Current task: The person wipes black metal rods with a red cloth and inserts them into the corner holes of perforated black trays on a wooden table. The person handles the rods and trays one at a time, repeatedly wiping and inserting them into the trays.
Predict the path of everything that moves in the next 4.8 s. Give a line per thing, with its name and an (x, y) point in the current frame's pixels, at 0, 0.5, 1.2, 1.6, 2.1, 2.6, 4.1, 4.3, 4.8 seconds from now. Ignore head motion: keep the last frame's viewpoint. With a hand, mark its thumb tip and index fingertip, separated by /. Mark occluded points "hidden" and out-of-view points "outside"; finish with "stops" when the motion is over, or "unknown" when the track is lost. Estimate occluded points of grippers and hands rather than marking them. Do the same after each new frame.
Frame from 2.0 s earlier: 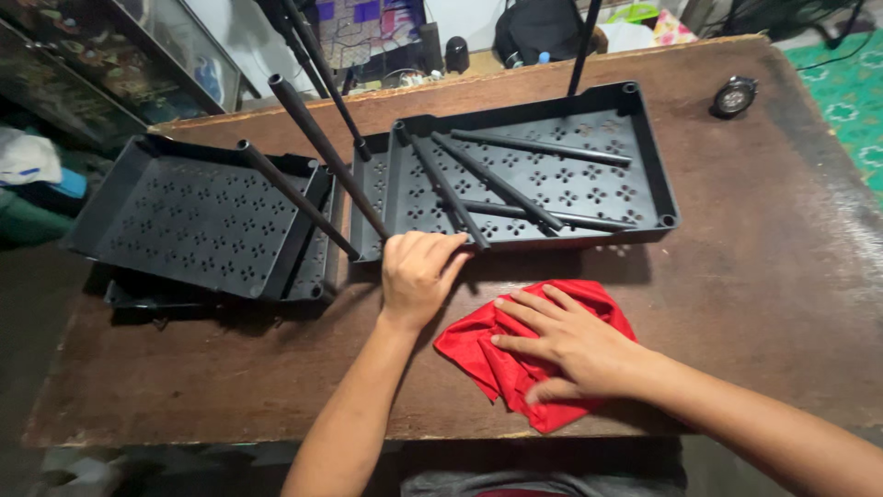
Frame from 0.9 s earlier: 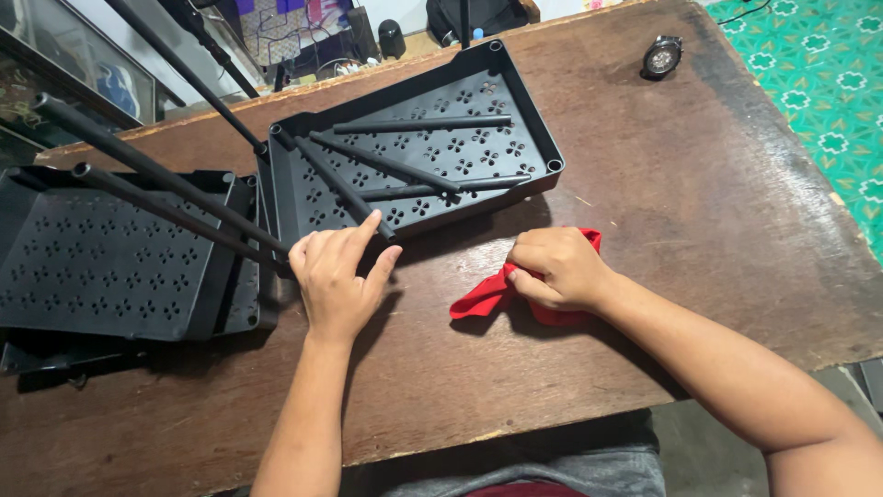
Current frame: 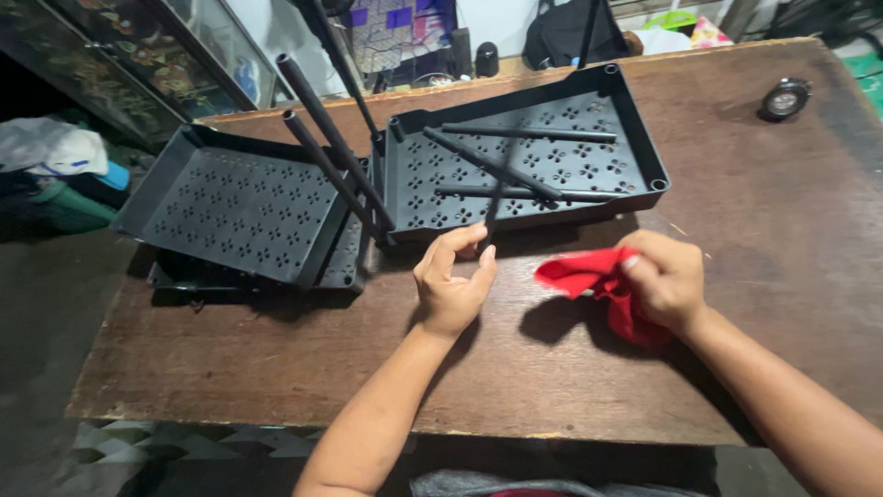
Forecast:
red cloth: (614, 287) (599, 297) (593, 320) (672, 255) (652, 264) (641, 274) (626, 300) (677, 269) (712, 252)
black metal rod: (502, 182) (659, 207) (680, 263) (633, 250) (631, 252) (639, 252) (671, 252) (655, 250) (646, 243)
left hand: (492, 249)/(480, 229) (594, 321)/(587, 294) (557, 310)/(568, 287) (544, 291)/(541, 276) (538, 286)/(540, 271) (543, 288)/(544, 270) (554, 284)/(561, 270) (553, 286)/(558, 268) (544, 280)/(546, 260)
right hand: (628, 253)/(617, 250) (591, 267)/(588, 273) (572, 290)/(578, 286) (685, 208)/(676, 220) (664, 222)/(669, 224) (650, 236)/(647, 237) (627, 260)/(610, 264) (700, 225)/(670, 227) (751, 199)/(733, 202)

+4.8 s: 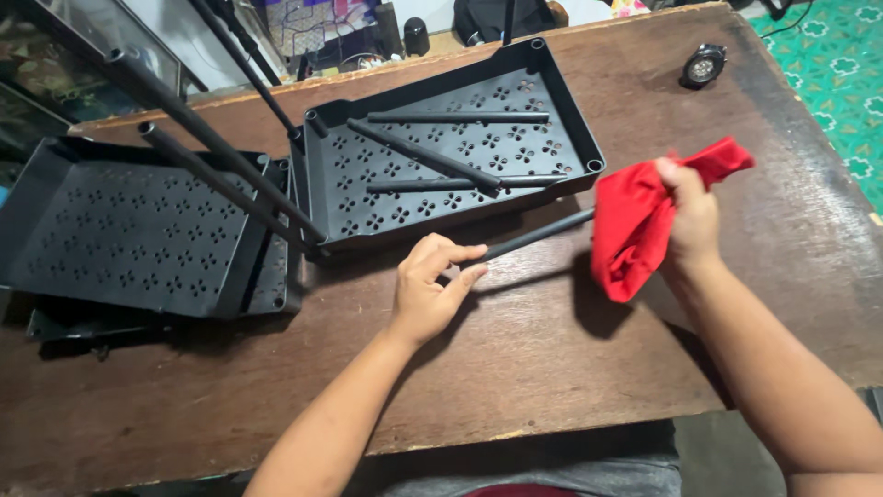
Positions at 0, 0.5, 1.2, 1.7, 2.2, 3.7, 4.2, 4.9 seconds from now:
red cloth: (642, 221) (576, 261) (584, 248) (542, 307) (571, 269) (614, 243) (553, 244) (581, 259)
black metal rod: (579, 220) (543, 235) (549, 231) (573, 267) (549, 233) (544, 245) (479, 279) (512, 276)
left hand: (484, 270)/(483, 250) (447, 254)/(442, 244) (455, 271)/(447, 269) (498, 294)/(492, 283) (462, 266)/(462, 265) (466, 278)/(454, 276) (440, 303)/(437, 287) (462, 293)/(449, 280)
right hand: (671, 165)/(655, 169) (591, 219)/(572, 222) (597, 203)/(591, 203) (513, 292)/(523, 280) (578, 218)/(550, 221) (625, 205)/(639, 176) (466, 278)/(465, 268) (490, 268)/(508, 270)

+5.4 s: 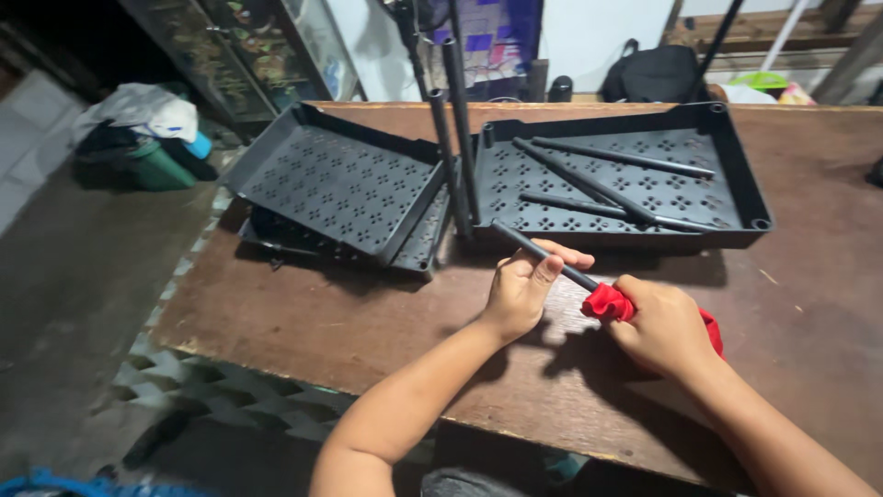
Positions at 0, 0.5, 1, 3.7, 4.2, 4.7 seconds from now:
red cloth: (642, 318) (657, 315) (554, 232) stops
black metal rod: (573, 273) (465, 256) (774, 145) hidden outside outside
black metal rod: (462, 133) (462, 133) (462, 133) hidden (629, 301) (629, 301)
black perforated tray: (614, 179) (614, 179) (614, 179) hidden (753, 314) (737, 326)
left hand: (558, 259)/(573, 261) (447, 250)/(482, 241) (509, 197)/(484, 184) (615, 219)/(634, 211) (636, 193)/(639, 192) (806, 247)/(820, 215)
right hand: (612, 314)/(625, 309) (598, 309)/(612, 260) (782, 202)/(789, 202) unknown

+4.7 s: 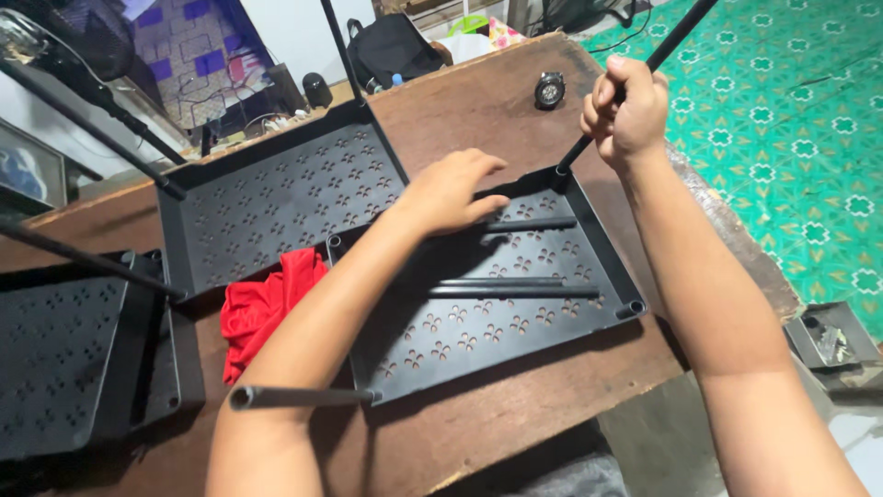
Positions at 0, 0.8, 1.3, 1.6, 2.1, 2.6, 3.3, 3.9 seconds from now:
black metal rod: (632, 86) (600, 78) (587, 76) (594, 71) (586, 60) (578, 72) (599, 60) (597, 66)
black perforated tray: (490, 290) (497, 297) (507, 276) (506, 278) (487, 288) (484, 298) (491, 300) (488, 305)
left hand: (501, 200)/(498, 167) (551, 172)/(563, 157) (536, 176)/(564, 150) (538, 175)/(565, 150) (524, 175)/(553, 149) (533, 168)/(539, 161) (542, 170)/(550, 162) (540, 169)/(550, 159)
right hand: (621, 59)/(616, 101) (578, 82)/(579, 114) outside/(616, 65) outside/(634, 66) outside/(611, 58) (540, 87)/(551, 126) (573, 79)/(575, 112) (568, 95)/(592, 122)

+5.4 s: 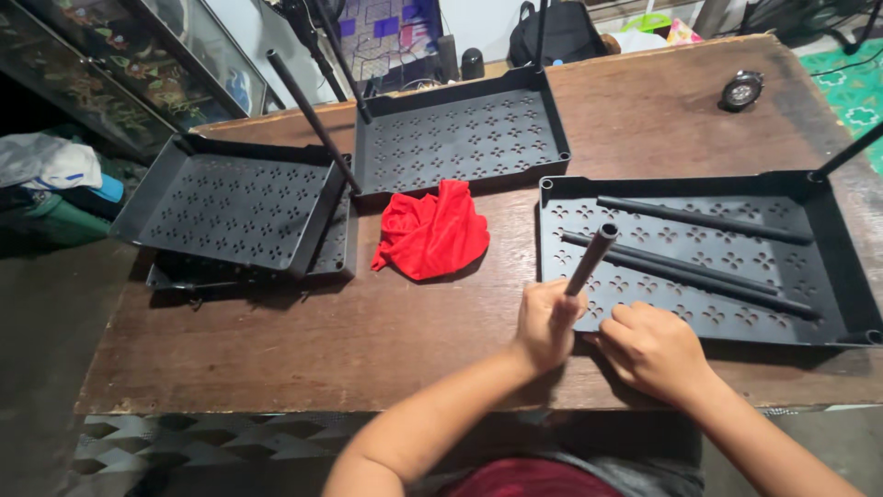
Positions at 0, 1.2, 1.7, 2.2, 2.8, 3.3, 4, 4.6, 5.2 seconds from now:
red cloth: (432, 232) (435, 234) (475, 228) (445, 242) (525, 228) (544, 210) (479, 229) (496, 234) (523, 223)
black metal rod: (586, 269) (401, 145) (422, 164) (501, 197) (517, 232) (532, 225) (512, 207) (515, 215) (528, 233)
black perforated tray: (704, 262) (723, 242) stops
left hand: (567, 298)/(568, 316) (385, 208)/(397, 198) (408, 232)/(409, 218) (461, 264)/(463, 253) (465, 270)/(458, 262) (469, 271)/(465, 270) (466, 262)/(458, 266) (468, 271)/(464, 281) (471, 273)/(466, 282)
right hand: (595, 344)/(615, 343) (421, 294)/(426, 231) (505, 211)/(503, 194) (463, 219)/(460, 232) (546, 181)/(532, 200) (626, 150)/(585, 146) (469, 216)/(471, 214) (518, 188)/(512, 197) (560, 167)/(549, 178)

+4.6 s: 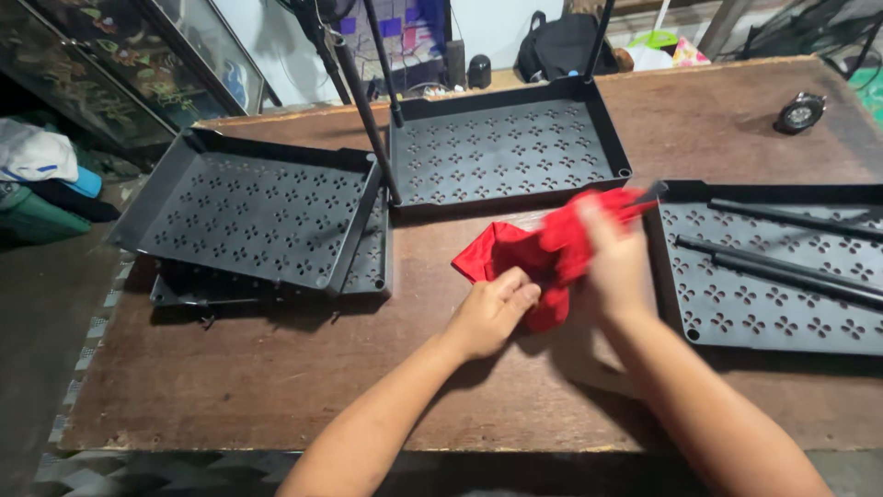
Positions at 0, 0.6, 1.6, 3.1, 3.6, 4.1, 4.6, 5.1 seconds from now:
red cloth: (549, 251) (581, 241) (520, 265) (527, 263) (519, 269) (557, 276) (509, 278) (498, 260)
black metal rod: (586, 235) (602, 255) (486, 206) (539, 239) (572, 206) (582, 250) (459, 155) (761, 222)
left hand: (530, 292)/(522, 302) (534, 294)/(524, 303) (472, 266)/(479, 236) (511, 283)/(513, 255) (519, 279)/(514, 273) (494, 282)/(486, 285) (408, 247)/(417, 254) (610, 281)/(610, 254)
right hand: (593, 206)/(585, 216) (646, 186)/(633, 197) (494, 257)/(492, 251) (527, 242)/(513, 239) (524, 244)/(520, 254) (641, 206)/(617, 210) (508, 304)/(537, 222) (827, 178)/(765, 199)

